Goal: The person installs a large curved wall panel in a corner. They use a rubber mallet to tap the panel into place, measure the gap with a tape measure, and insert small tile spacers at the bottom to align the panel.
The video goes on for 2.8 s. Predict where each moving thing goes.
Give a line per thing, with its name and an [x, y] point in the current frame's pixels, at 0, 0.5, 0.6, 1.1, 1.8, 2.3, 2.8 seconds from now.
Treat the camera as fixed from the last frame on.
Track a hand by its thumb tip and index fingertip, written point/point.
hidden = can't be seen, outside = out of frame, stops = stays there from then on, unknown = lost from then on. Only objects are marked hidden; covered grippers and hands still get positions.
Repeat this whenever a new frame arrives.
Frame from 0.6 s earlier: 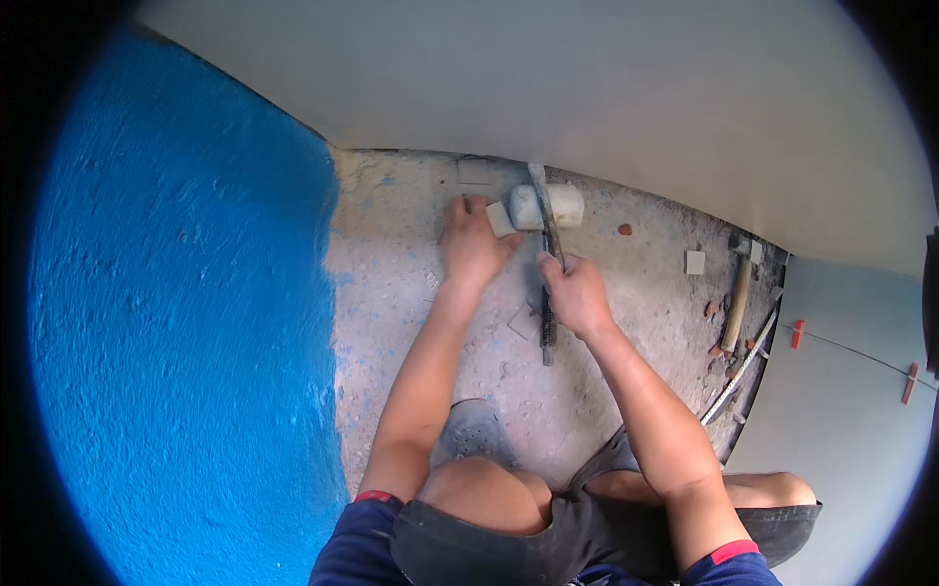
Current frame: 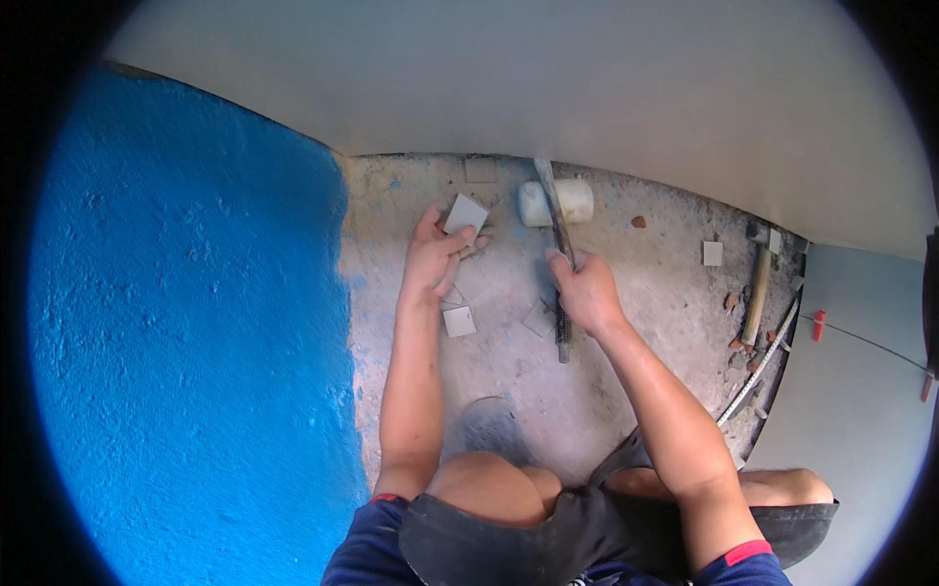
small square tile piece: [467, 215] [470, 169] stops
left hand: [472, 224]/[463, 201] [473, 181]/[462, 185] [477, 178]/[464, 181] [478, 173]/[466, 181] [482, 169]/[466, 177] [480, 160]/[469, 163] [486, 164]/[472, 157]

